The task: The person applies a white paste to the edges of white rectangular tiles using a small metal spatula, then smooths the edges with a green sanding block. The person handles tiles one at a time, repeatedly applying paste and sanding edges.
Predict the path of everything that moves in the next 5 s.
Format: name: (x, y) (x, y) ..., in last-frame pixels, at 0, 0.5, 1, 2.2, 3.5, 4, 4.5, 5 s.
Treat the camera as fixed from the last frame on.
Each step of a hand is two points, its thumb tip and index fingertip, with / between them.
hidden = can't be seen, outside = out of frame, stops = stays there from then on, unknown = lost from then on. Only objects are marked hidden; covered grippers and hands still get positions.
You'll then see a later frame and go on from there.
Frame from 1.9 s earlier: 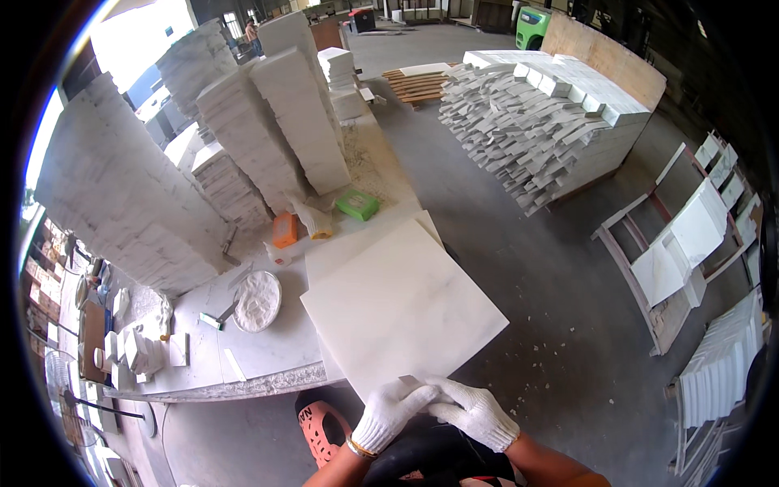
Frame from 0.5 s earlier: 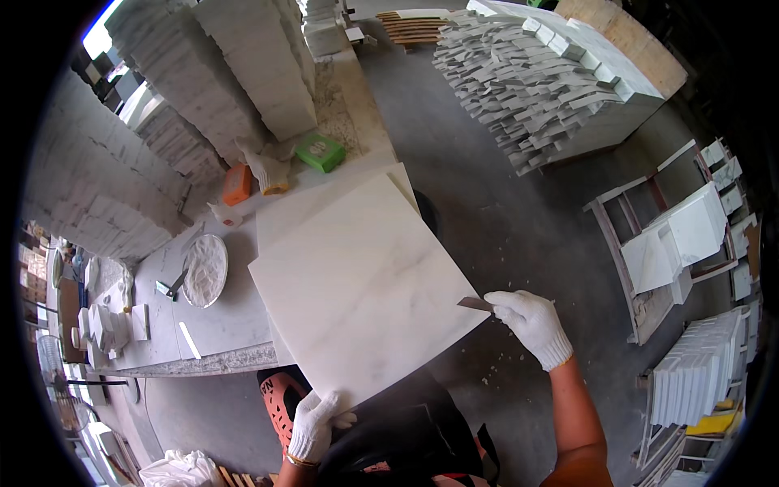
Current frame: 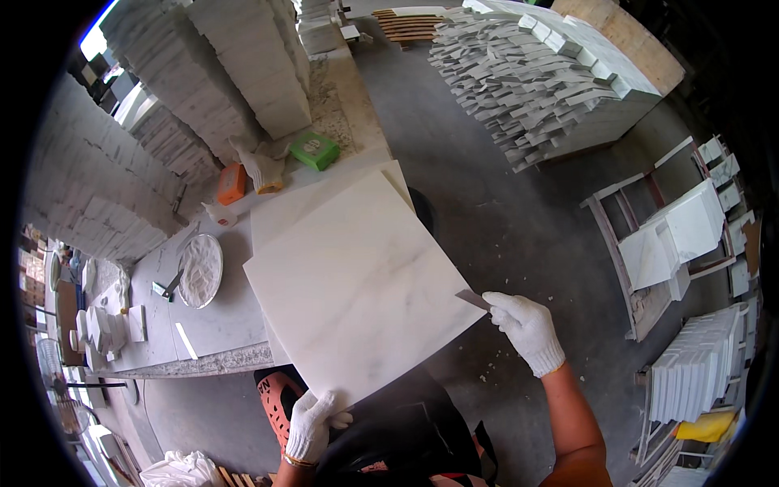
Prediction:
small metal spatula blade: (473, 300) (481, 288) (467, 296) (467, 302) (475, 307) (461, 323) (447, 339) (321, 386)
left hand: (329, 392)/(341, 395) (330, 391)/(340, 394) (329, 390)/(339, 393) (319, 390)/(327, 399) (323, 390)/(331, 395) (322, 390)/(331, 393) (326, 392)/(336, 398) (346, 399)/(352, 388)
right hand: (500, 314)/(490, 298) (503, 305)/(493, 287) (494, 310)/(480, 297) (476, 303)/(464, 296) (470, 314)/(473, 307) (436, 340)/(434, 336) (436, 342)/(436, 339) (356, 399)/(350, 361)

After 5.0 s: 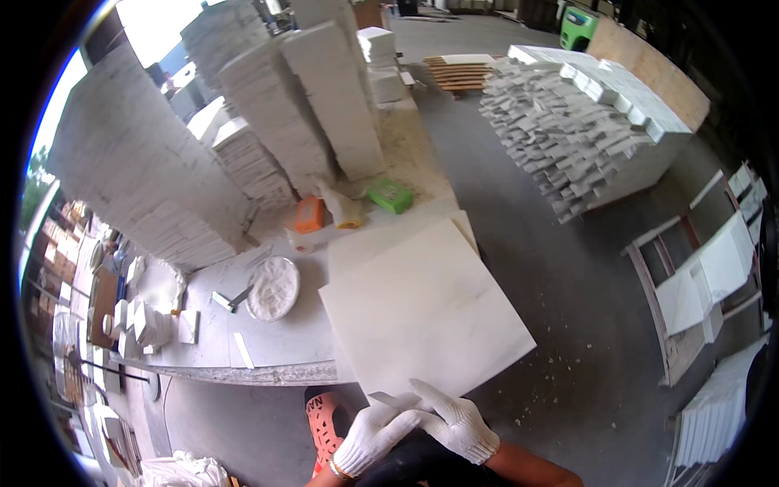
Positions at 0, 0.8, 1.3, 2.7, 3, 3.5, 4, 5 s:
small metal spatula blade: (388, 401) (326, 367) hidden hidden hidden hidden hidden hidden
green sanding block: (391, 195) (391, 195) (500, 230) (519, 333) (513, 332) (526, 315) (531, 328) (539, 361)
left hand: (412, 414)/(415, 406) (334, 370)/(359, 378) (381, 335)/(380, 344) (410, 293)/(413, 282) (412, 292)/(417, 284) (410, 291)/(416, 280) (414, 291)/(419, 280) (426, 298)/(419, 293)
right hand: (418, 416)/(422, 380) (392, 246)/(392, 217) (509, 246)/(510, 219) (517, 349)/(522, 315) (512, 349)/(519, 313) (525, 333)/(526, 304) (531, 344)/(535, 317) (542, 356)/(557, 344)

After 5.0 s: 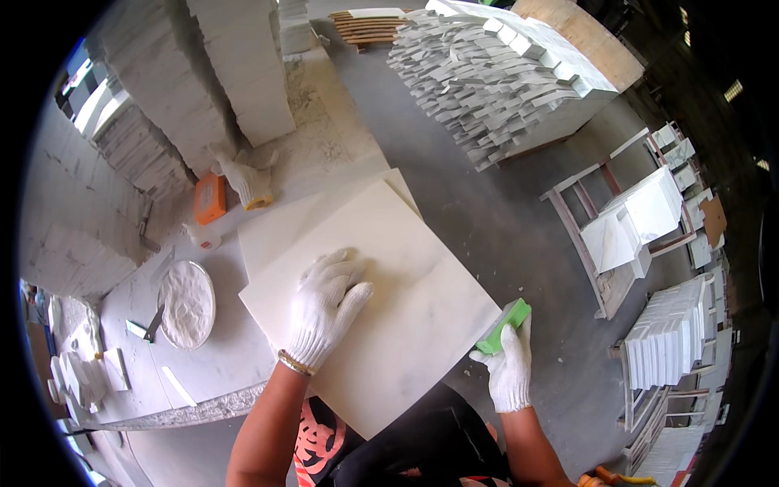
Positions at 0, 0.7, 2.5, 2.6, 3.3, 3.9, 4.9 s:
green sanding block: (504, 328) (501, 328) (512, 321) (507, 325) (531, 291) (491, 292) (370, 304)
left hand: (369, 289)/(356, 283) (367, 289)/(354, 285) (359, 292)/(353, 271) (360, 291)/(354, 271) (355, 290)/(352, 275) (355, 290)/(354, 273) (309, 272)/(321, 294)
right hand: (510, 325)/(514, 304) (503, 322)/(525, 305) (500, 328)/(536, 299) (488, 339)/(525, 306) (530, 296)/(533, 272) (501, 303)/(491, 277) (417, 364)/(434, 313)

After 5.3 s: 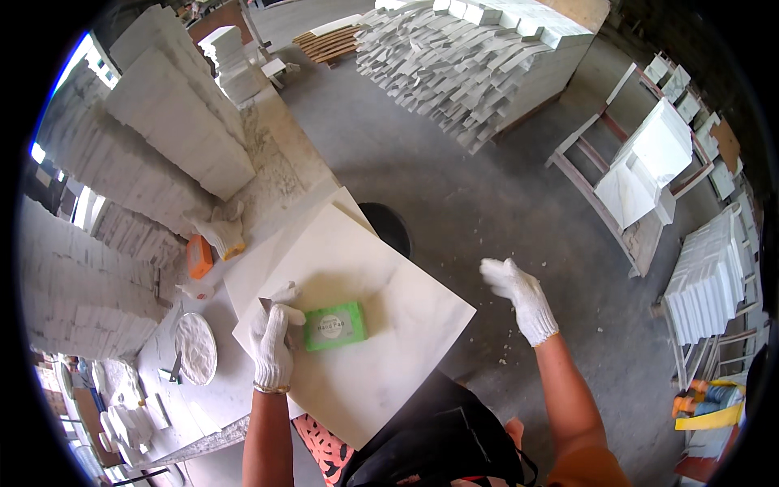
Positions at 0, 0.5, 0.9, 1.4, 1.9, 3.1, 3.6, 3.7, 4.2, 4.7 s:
small metal spatula blade: (267, 306) (271, 307) (258, 304) (381, 394) (472, 281) hidden (517, 306) (529, 293) (485, 304) (384, 313)
left hand: (278, 308)/(297, 325) (281, 308)/(300, 323) (264, 306)/(287, 314) (385, 393)/(396, 365) (422, 396)/(416, 355) (414, 399)/(410, 360) (469, 361)/(461, 311) (495, 359)/(492, 315) (378, 379)/(357, 338) (326, 337)/(300, 302)
right hand: (506, 265)/(485, 266) (497, 302)/(458, 321) (543, 285)/(509, 282) (403, 411)/(396, 390) (479, 292)/(466, 285) (445, 344)/(446, 337) (514, 322)/(509, 316) (532, 310)/(524, 302) (494, 325)/(488, 304) (402, 311)/(399, 300)

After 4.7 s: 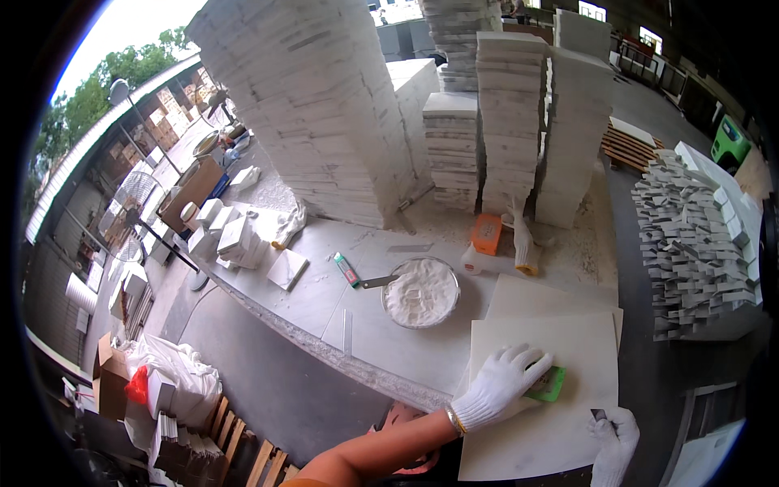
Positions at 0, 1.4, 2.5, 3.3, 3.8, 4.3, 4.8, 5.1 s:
small metal spatula blade: (599, 415) (442, 311) stops
green sanding block: (539, 381) (412, 356) stops
spare white glove with yellow cuff: (525, 243) (525, 243) (539, 238) (404, 418) (379, 428) (392, 418) (375, 430) (373, 430)
left hand: (532, 390)/(549, 355) (405, 372)/(385, 330) (424, 378)/(422, 346) (377, 450)/(383, 416) (340, 444)/(343, 424) (342, 452)/(337, 426) (362, 460)/(361, 438) (365, 451)/(367, 439)
right hand: (600, 421)/(601, 413) (477, 283)/(482, 266) (538, 232)/(548, 239) (404, 419)/(401, 421) (399, 430)/(398, 428) (398, 420)/(397, 417) (378, 446)/(374, 440) (359, 447)/(377, 439)

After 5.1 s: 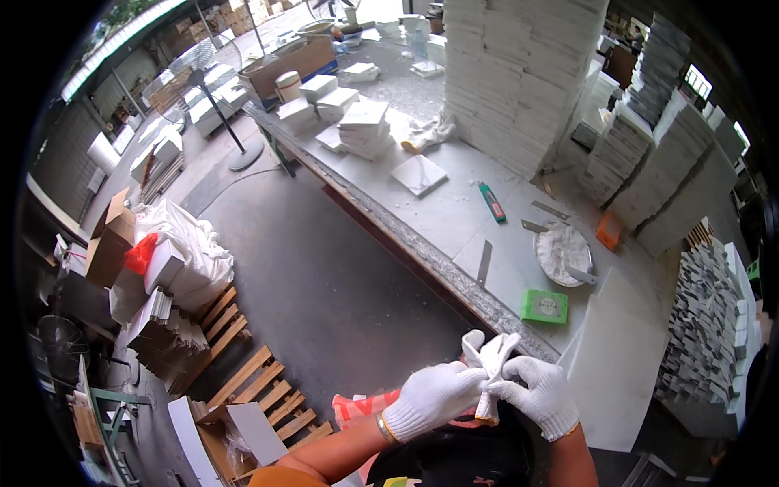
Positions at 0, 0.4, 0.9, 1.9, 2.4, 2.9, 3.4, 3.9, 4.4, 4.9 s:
spare white glove with yellow cuff: (489, 371) (477, 395) (495, 393) (468, 403) (476, 398) (471, 397) (490, 410) (495, 407) (490, 400) (486, 399)
left hand: (475, 393)/(484, 380) (474, 404)/(484, 383) (470, 404)/(481, 381) (445, 362)/(462, 372) (446, 384)/(452, 369) (457, 371)/(455, 370) (466, 380)/(473, 372) (476, 389)/(484, 371) (468, 385)/(473, 373) (485, 406)/(495, 367)
right hand: (492, 387)/(506, 381) (496, 393)/(492, 389) (502, 389)/(498, 390) (488, 381)/(491, 393) (493, 373)/(493, 381) (491, 382)/(496, 384) (505, 380)/(507, 389) (503, 374)/(501, 384) (502, 369)/(501, 379) (498, 369)/(496, 376)

